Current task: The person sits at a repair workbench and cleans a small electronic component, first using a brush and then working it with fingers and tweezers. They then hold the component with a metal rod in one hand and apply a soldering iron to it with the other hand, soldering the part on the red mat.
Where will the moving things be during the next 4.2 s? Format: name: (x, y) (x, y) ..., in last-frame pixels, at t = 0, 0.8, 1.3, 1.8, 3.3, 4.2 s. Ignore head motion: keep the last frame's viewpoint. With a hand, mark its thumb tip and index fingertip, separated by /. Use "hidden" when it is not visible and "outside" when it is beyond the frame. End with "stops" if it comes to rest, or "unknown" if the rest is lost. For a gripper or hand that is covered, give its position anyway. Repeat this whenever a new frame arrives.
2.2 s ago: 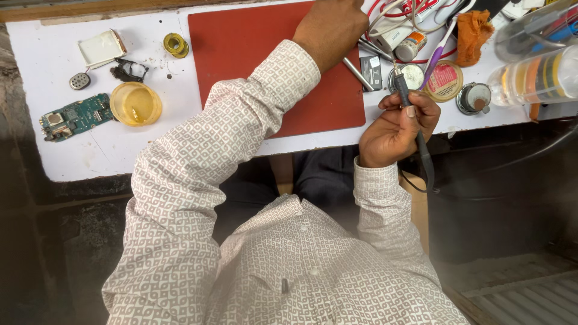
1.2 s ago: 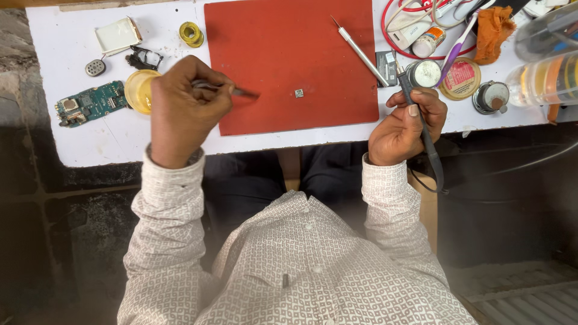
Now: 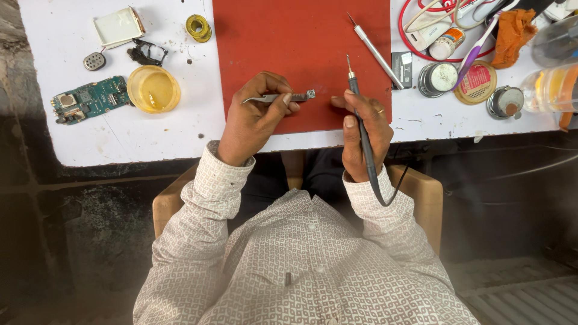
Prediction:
black soldering iron: (363, 129) (373, 133) (373, 134) (373, 135) (394, 122) (388, 120)
curved metal tweezers: (274, 97) (259, 85) (258, 113) (259, 93) (273, 96) (273, 96)
left hand: (288, 95)/(288, 93) (258, 88)/(257, 78) (253, 100)/(266, 91) (284, 91)/(280, 89) (294, 100)/(292, 91) (294, 99)/(293, 90)
right hand: (347, 117)/(347, 92) (359, 120)/(357, 98) (359, 120)/(357, 98) (360, 121)/(357, 99) (358, 111)/(358, 100) (352, 109)/(353, 97)

